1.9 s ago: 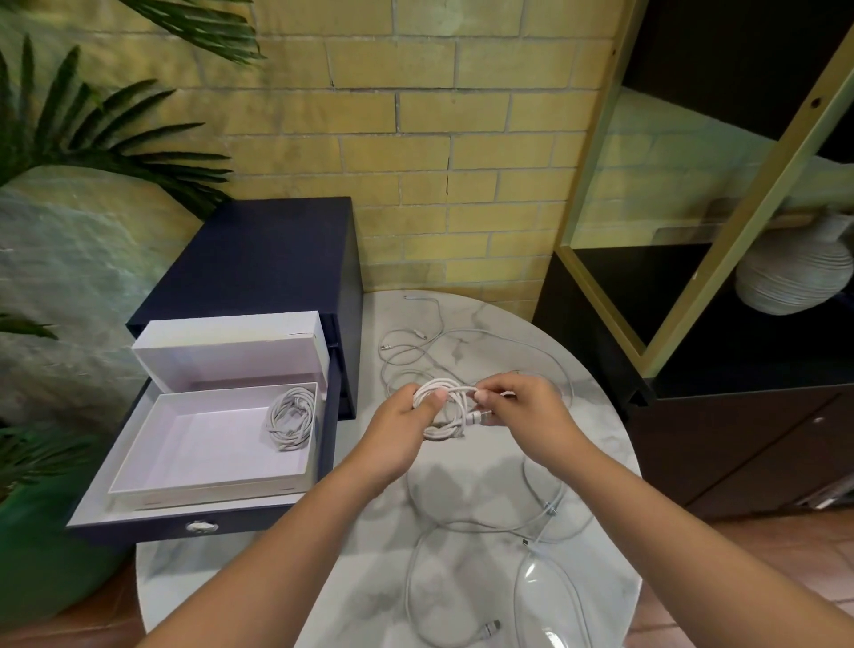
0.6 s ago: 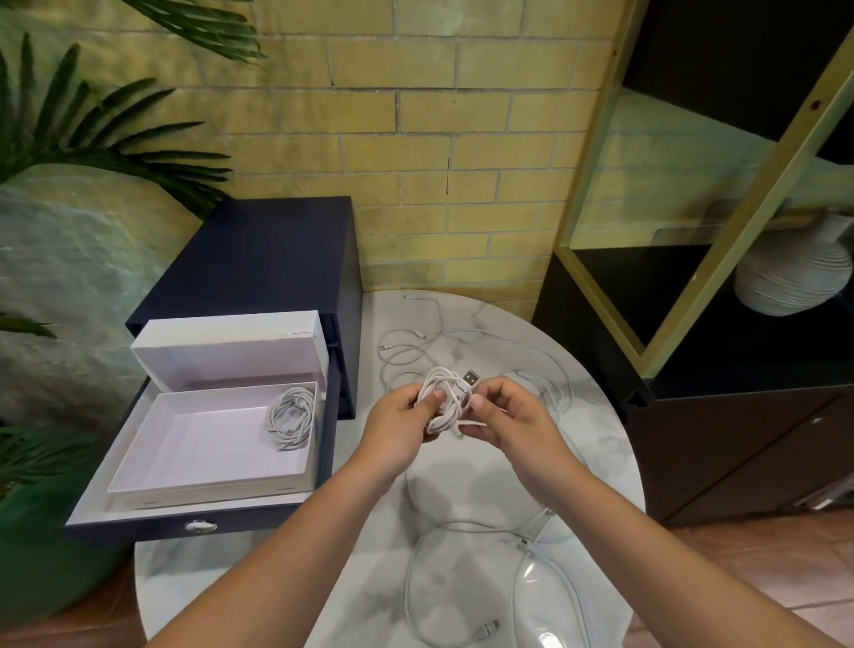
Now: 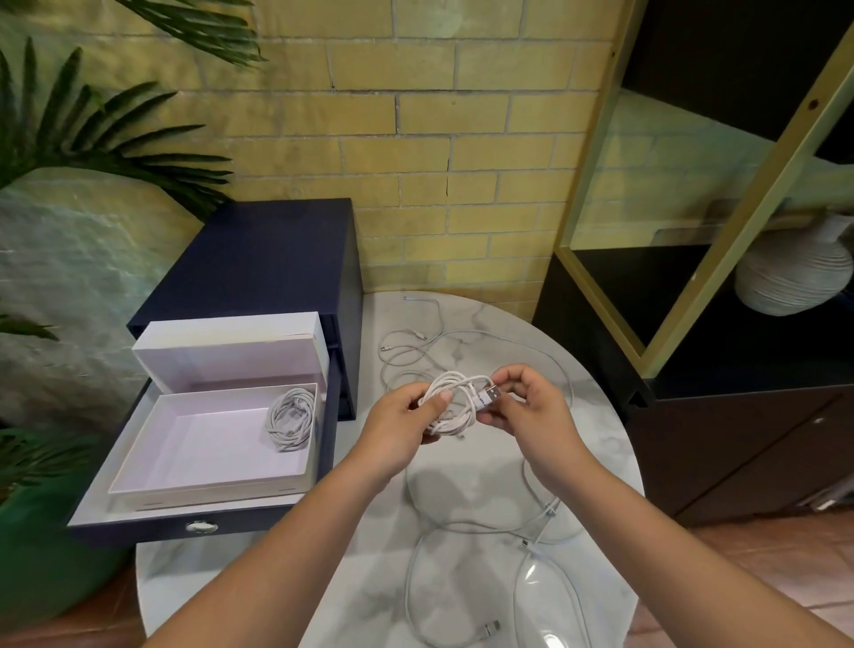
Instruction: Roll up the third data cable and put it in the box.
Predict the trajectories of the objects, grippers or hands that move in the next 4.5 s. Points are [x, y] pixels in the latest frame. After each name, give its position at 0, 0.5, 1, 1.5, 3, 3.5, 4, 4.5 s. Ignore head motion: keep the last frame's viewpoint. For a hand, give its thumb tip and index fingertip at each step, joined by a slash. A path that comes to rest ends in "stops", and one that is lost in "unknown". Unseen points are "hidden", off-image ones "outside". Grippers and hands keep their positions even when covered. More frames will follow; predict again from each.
white coiled USB cable: [454, 402] [451, 401] [453, 394] [459, 409] [455, 433] [458, 436] [452, 437] [457, 443]
left hand: [449, 390]/[455, 401] [439, 384]/[452, 399] [449, 388]/[458, 395] [447, 394]/[454, 384] [452, 402]/[460, 402] [451, 408]/[450, 396] [444, 382]/[454, 400] [451, 397]/[454, 409]
right hand: [491, 395]/[488, 387] [480, 402]/[485, 397] [473, 400]/[467, 386] [465, 403]/[468, 397] [468, 400]/[454, 381] [467, 399]/[452, 387] [457, 405]/[443, 384] [463, 399]/[464, 402]

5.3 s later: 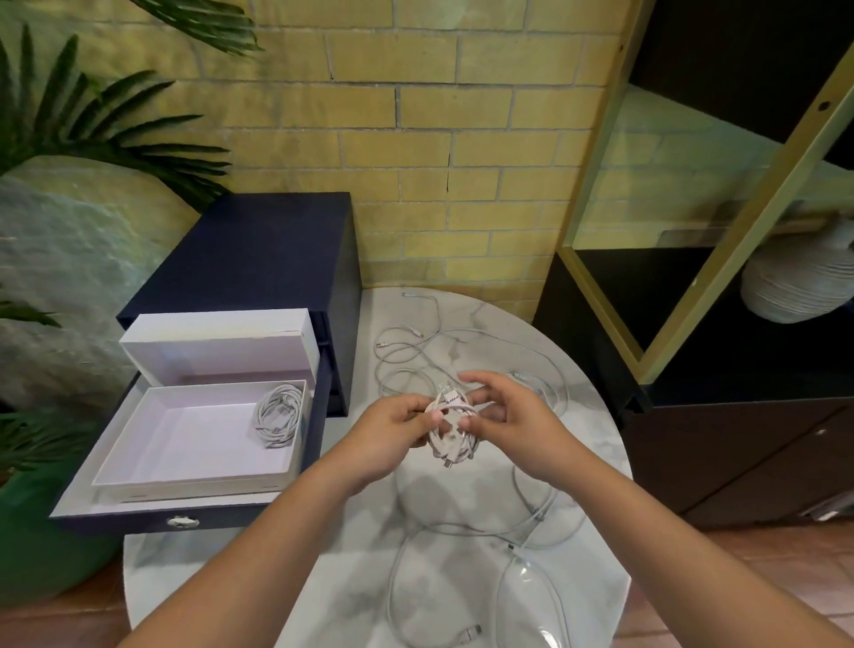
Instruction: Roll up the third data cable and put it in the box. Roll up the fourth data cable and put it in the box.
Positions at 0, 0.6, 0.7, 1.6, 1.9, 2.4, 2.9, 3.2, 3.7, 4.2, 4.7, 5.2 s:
white coiled USB cable: [452, 426] [460, 400] [442, 411] [211, 419] [233, 427] [234, 419] [240, 421] [240, 421] [238, 424] stops
white data cable: [531, 529] [531, 529] [531, 529] [531, 529] [531, 529] [531, 529] [531, 529] [531, 529] [531, 529] [531, 529] [528, 547] [556, 447]
left hand: [441, 412]/[451, 418] [426, 384]/[441, 395] [412, 382]/[431, 408] [181, 417]/[197, 423] [213, 427]/[210, 411] [236, 436]/[223, 403] [253, 426]/[229, 399] [251, 430]/[230, 400] [263, 398]/[263, 393] [439, 500]/[444, 503] [494, 536]/[489, 532] [453, 431]/[469, 442]
right hand: [458, 420]/[454, 376] [475, 407]/[466, 387] [467, 407]/[453, 398] [282, 453]/[291, 395] [284, 457]/[294, 399] [283, 460]/[293, 401] [283, 460]/[293, 401] [284, 461]/[293, 402] [334, 428]/[337, 397] [505, 510]/[504, 515] [539, 559]/[528, 556] [563, 458]/[567, 459]

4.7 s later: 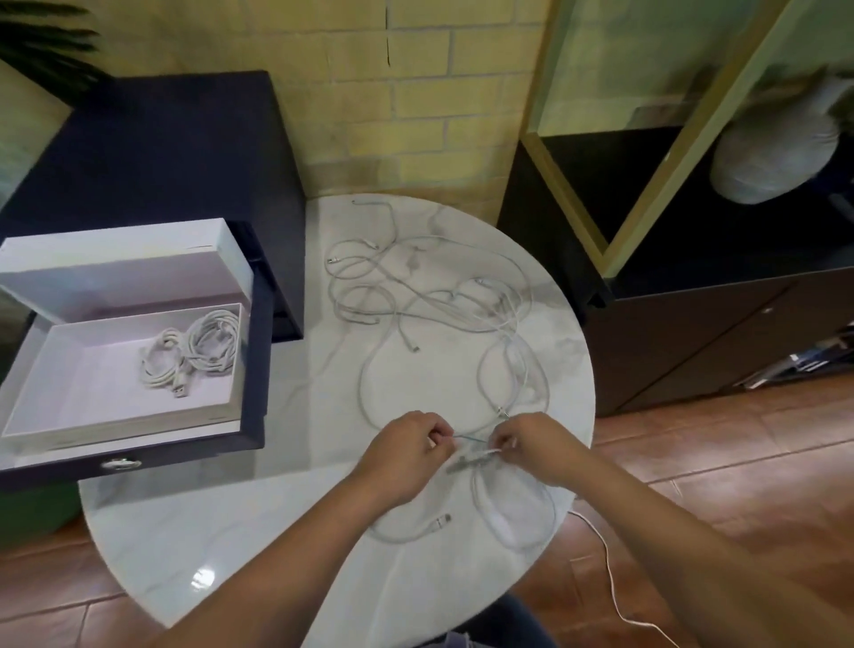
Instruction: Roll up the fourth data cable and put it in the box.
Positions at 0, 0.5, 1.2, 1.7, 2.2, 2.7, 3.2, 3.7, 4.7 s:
white data cable: [491, 444] [516, 348] [501, 187] [430, 276] [445, 286] [449, 261] [439, 234] [420, 261] [421, 261]
left hand: [457, 439]/[453, 435] [408, 342]/[425, 352] [441, 252]/[452, 298] [418, 191]/[445, 173] [406, 277]/[415, 282] [435, 270]/[457, 304] [404, 240]/[441, 275] [428, 246]/[452, 220] [426, 241]/[433, 208]
right hand: [503, 453]/[492, 451] [524, 358]/[528, 358] [497, 180]/[509, 181] [435, 308]/[412, 285] [470, 269]/[455, 269] [478, 244]/[483, 234] [481, 212]/[469, 225] [467, 258]/[460, 271] [424, 312]/[426, 328]

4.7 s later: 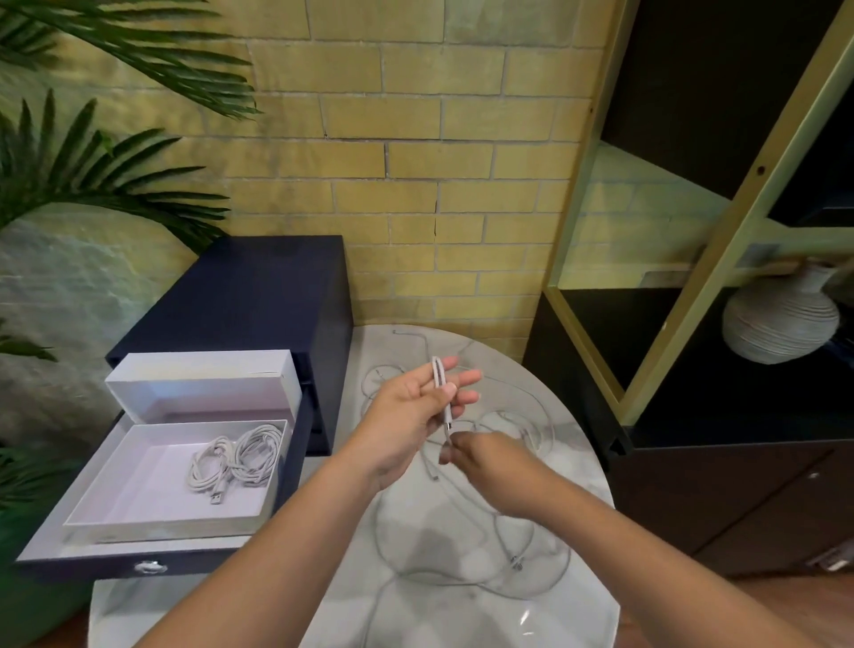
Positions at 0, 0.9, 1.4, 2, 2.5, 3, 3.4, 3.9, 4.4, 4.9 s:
white data cable: [444, 401] [441, 385] [437, 366] [420, 384] [442, 384] [430, 377] [431, 372] [434, 410] [449, 425] [444, 431]
left hand: [449, 387]/[457, 360] [423, 404]/[442, 402] [424, 359]/[464, 365] [423, 383]/[430, 382] [431, 384]/[452, 407] [419, 359]/[456, 368] [438, 369]/[444, 335] [437, 406]/[448, 423] [449, 413]/[467, 441] [438, 394]/[443, 430]
right hand: [443, 447]/[444, 462] [477, 352]/[474, 370] [467, 381]/[464, 408] [446, 405]/[450, 422] [470, 359]/[476, 377] [482, 365]/[480, 380] [438, 459]/[435, 463] [456, 415]/[456, 428] [461, 405]/[459, 403] [445, 415]/[445, 401]

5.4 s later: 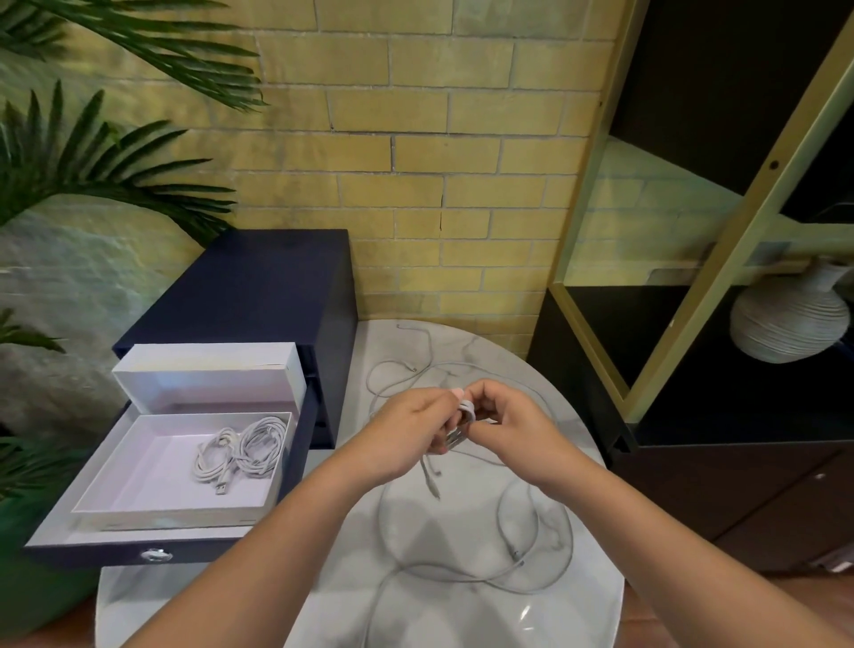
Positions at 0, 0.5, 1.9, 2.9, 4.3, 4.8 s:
white data cable: [459, 420] [448, 416] [451, 417] [455, 418] [472, 451] [432, 434]
left hand: [457, 390]/[448, 427] [448, 381]/[452, 389] [449, 390]/[441, 405] [456, 388]/[455, 407] [480, 427]/[457, 457] [439, 401]/[430, 434]
right hand: [461, 426]/[453, 412] [457, 424]/[450, 383] [466, 395]/[455, 370] [467, 422]/[473, 420] [500, 404]/[494, 398] [438, 426]/[432, 397]

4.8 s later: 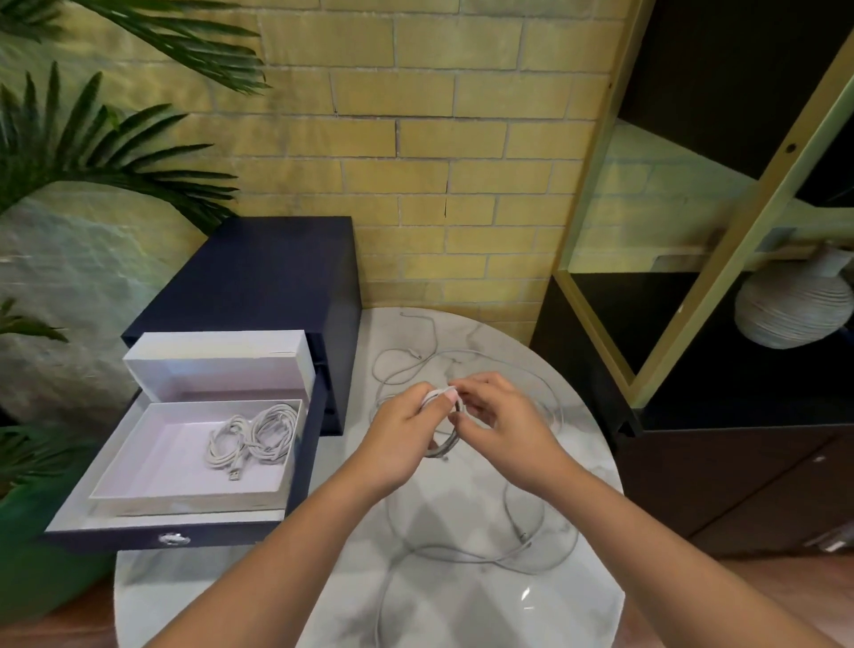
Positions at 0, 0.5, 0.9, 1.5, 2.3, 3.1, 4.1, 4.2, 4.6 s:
white data cable: [443, 421] [428, 431] [431, 450] [431, 440] [425, 425] [423, 436] [434, 428] [437, 426] [437, 415]
left hand: [450, 388]/[441, 420] [419, 392]/[417, 427] [433, 418]/[439, 422] [424, 406]/[431, 425] [418, 394]/[420, 410] [427, 400]/[416, 429] [427, 386]/[421, 419] stops
right hand: [449, 413]/[442, 384] [431, 433]/[435, 399] [437, 440]/[437, 396] [452, 434]/[455, 394] [446, 411]/[434, 438] [445, 402]/[454, 394] [421, 436]/[430, 410] [419, 447]/[431, 408] [438, 427]/[454, 398]

